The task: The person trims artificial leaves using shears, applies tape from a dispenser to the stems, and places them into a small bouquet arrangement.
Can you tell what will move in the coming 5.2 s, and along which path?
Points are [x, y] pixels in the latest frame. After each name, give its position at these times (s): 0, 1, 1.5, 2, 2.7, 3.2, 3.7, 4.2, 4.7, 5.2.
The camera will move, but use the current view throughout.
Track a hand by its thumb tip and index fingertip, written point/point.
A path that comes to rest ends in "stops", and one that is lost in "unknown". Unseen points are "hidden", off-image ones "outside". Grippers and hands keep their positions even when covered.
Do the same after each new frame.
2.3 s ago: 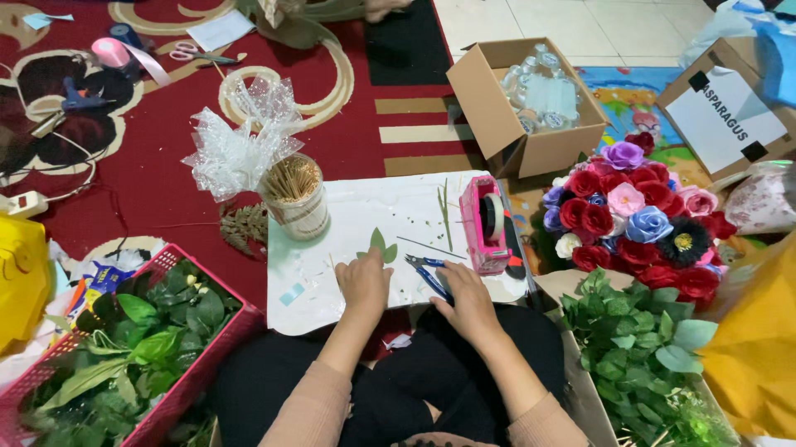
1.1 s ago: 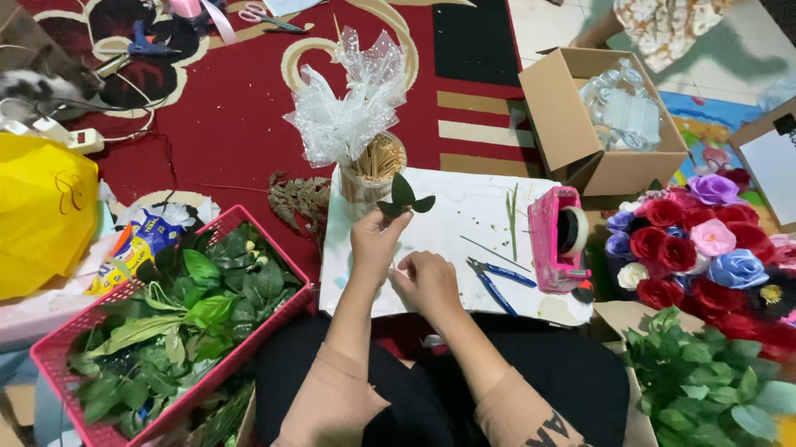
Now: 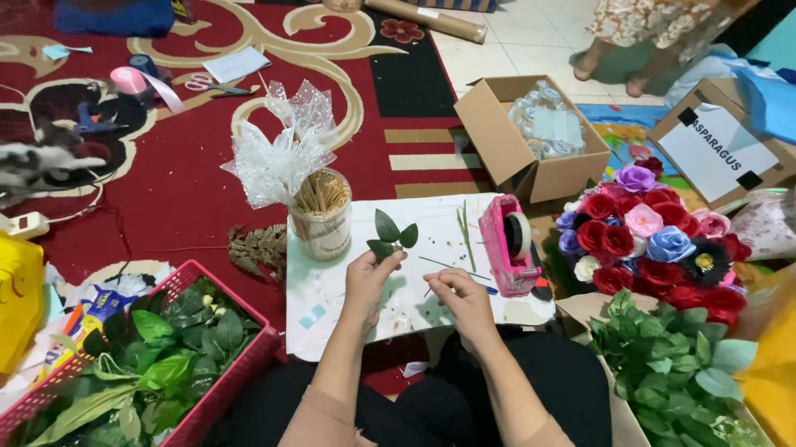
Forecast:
green three-leaf artificial sprig: [392, 238] [396, 244] [395, 243] [408, 250] [433, 265] [446, 264] [446, 264] [432, 262] [409, 250] [428, 256]
thin wooden stick: hidden [411, 282] [412, 282] hidden hidden hidden hidden [429, 307] [413, 306] [450, 299]
left hand: [402, 252]/[399, 247] [407, 259]/[405, 255] [406, 258]/[403, 253] [415, 265]/[415, 259] [429, 283]/[418, 263] [441, 290]/[447, 279] [443, 290]/[446, 293] [436, 281]/[434, 285] [416, 268]/[417, 272] [436, 274]/[438, 277]
right hand: [430, 281]/[428, 278] [412, 276]/[409, 270] [427, 270]/[425, 264] [424, 277]/[421, 270] [431, 279]/[431, 282] [444, 279]/[443, 283] [442, 279]/[441, 284] [438, 286]/[438, 275] [536, 258]/[540, 250] [542, 257]/[543, 258]

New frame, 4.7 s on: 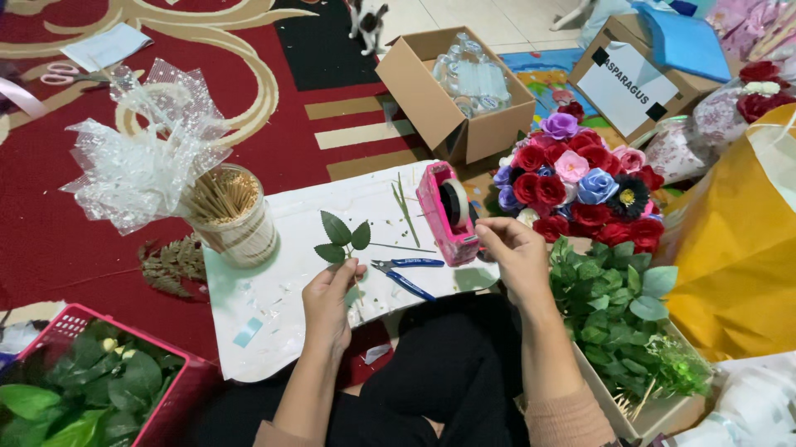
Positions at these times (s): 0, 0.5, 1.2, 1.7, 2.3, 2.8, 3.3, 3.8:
green three-leaf artificial sprig: [343, 241] [365, 244] [440, 218] stops
thin wooden stick: [358, 300] [396, 285] [445, 264] stops
left hand: [354, 259]/[356, 263] [376, 263]/[379, 265] [452, 233]/[450, 235] [453, 234]/[448, 237] [448, 242]/[441, 248] [452, 236]/[444, 240] stops
right hand: [476, 228]/[478, 219] [482, 223]/[483, 223] [464, 218]/[466, 224] [471, 215]/[476, 218] [475, 223]/[475, 225] [476, 243]/[476, 240] [469, 245]/[472, 251] [474, 249]/[477, 250]

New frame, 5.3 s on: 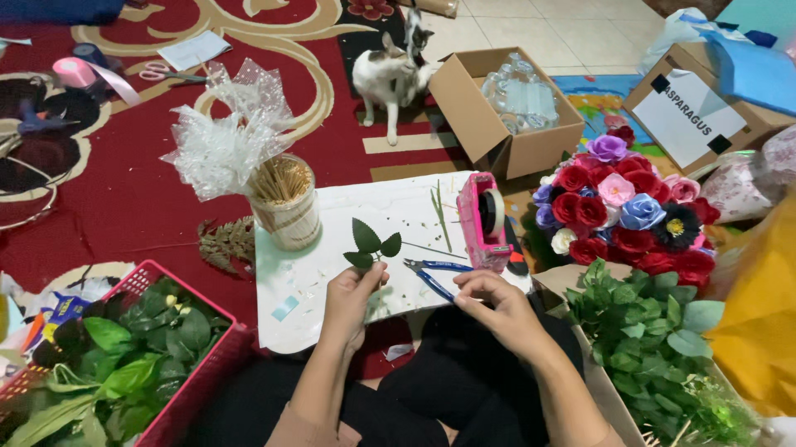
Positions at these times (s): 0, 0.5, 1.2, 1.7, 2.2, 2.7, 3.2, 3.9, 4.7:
green three-leaf artificial sprig: [372, 247] [392, 247] [402, 252] [411, 257] [424, 265] [430, 273] [432, 271] [424, 257] [413, 248]
left hand: [381, 264]/[382, 269] [400, 265]/[400, 271] [402, 278]/[403, 280] [409, 284]/[409, 289] [416, 292]/[414, 299] [424, 303]/[426, 302] [420, 300]/[424, 298] [412, 286]/[410, 291] [393, 277]/[396, 268]
right hand: [457, 301]/[460, 299] [394, 282]/[397, 280] [393, 276]/[397, 268] [405, 283]/[411, 276] [412, 281]/[401, 257] [417, 296]/[395, 266] [424, 292]/[412, 286] [415, 276]/[414, 274] [401, 265]/[400, 259]

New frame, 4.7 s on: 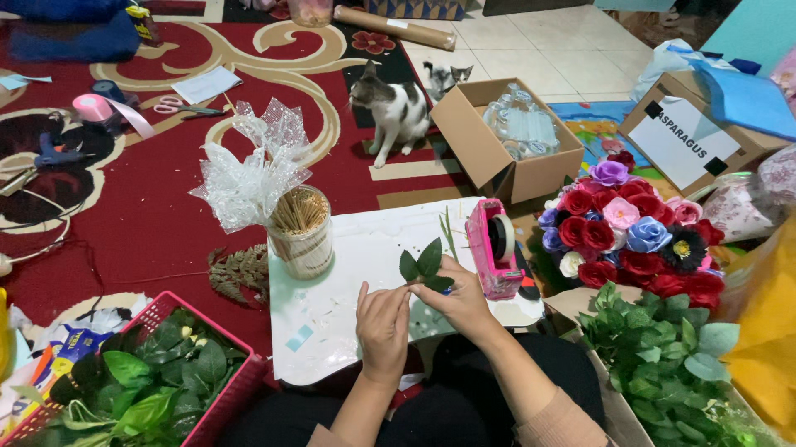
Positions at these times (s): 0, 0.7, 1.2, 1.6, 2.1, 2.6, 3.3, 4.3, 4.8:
left hand: [407, 298]/[409, 289] [407, 295]/[409, 286] [405, 296]/[407, 291] [408, 297]/[410, 289] [413, 301]/[414, 293] [411, 300]/[413, 294] [410, 300]/[415, 296] [412, 300]/[420, 297] [428, 304]/[424, 290]
right hand: [414, 287]/[413, 281] [414, 285]/[411, 281] [410, 286]/[408, 280] [419, 288]/[412, 284] [420, 291]/[418, 289] [420, 294]/[416, 289] [419, 293]/[415, 292] [423, 295]/[419, 292] [434, 300]/[433, 294]

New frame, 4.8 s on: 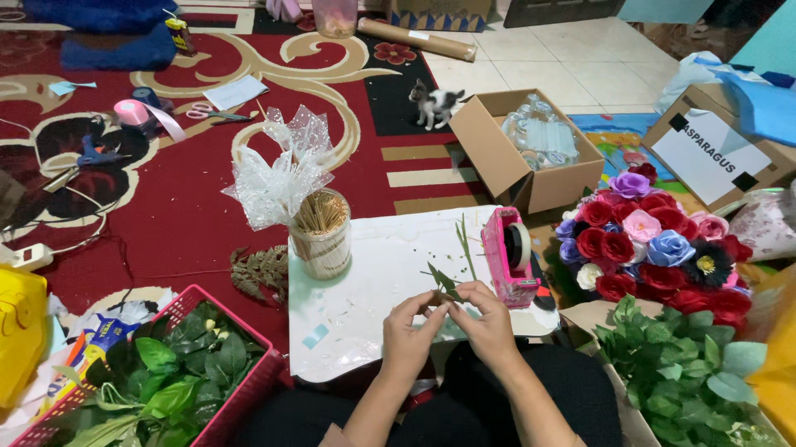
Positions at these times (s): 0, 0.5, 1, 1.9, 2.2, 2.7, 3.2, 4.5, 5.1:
green three-leaf artificial sprig: [443, 286] [436, 296] [415, 283] [422, 273] [417, 276] [432, 270] [423, 271] [420, 273] [428, 270]
thin wooden stick: hidden [445, 323] [437, 312] [429, 308] [423, 308] [432, 303] [424, 304] hidden [427, 298]
left hand: [444, 308]/[441, 294] [437, 308]/[443, 305] [421, 302]/[425, 300] [416, 292]/[438, 292] [416, 295]/[433, 304] [424, 300]/[418, 281] [420, 302]/[383, 274] [429, 305]/[379, 272] [428, 302]/[428, 308]
right hand: [450, 304]/[449, 299] [451, 307]/[447, 302] [451, 306]/[448, 291] [433, 316]/[424, 319] [430, 324]/[418, 323] [436, 318]/[427, 316] [429, 310]/[427, 312] [434, 313]/[430, 312] [430, 318]/[426, 312]

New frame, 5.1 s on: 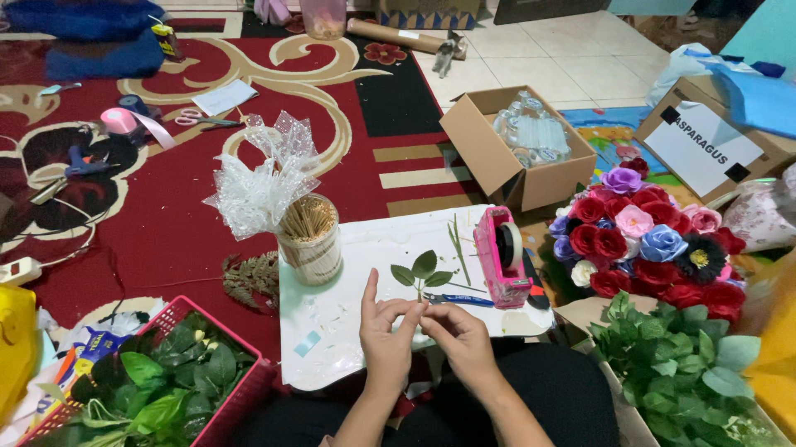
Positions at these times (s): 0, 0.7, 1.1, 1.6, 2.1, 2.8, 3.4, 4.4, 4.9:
green three-leaf artificial sprig: [420, 273] [413, 281] [412, 277] [424, 274] [413, 276] [431, 285] [407, 288] [415, 289] [432, 271]
thin wooden stick: [420, 302] hidden hidden hidden hidden hidden [417, 320] [423, 321] [434, 301]
left hand: [421, 305]/[421, 311] [421, 306]/[375, 272] [422, 307]/[404, 283] [424, 305]/[388, 271] [422, 306]/[391, 280] [427, 307]/[404, 275] [420, 304]/[420, 307] [425, 308]/[422, 298] [417, 300]/[416, 298]

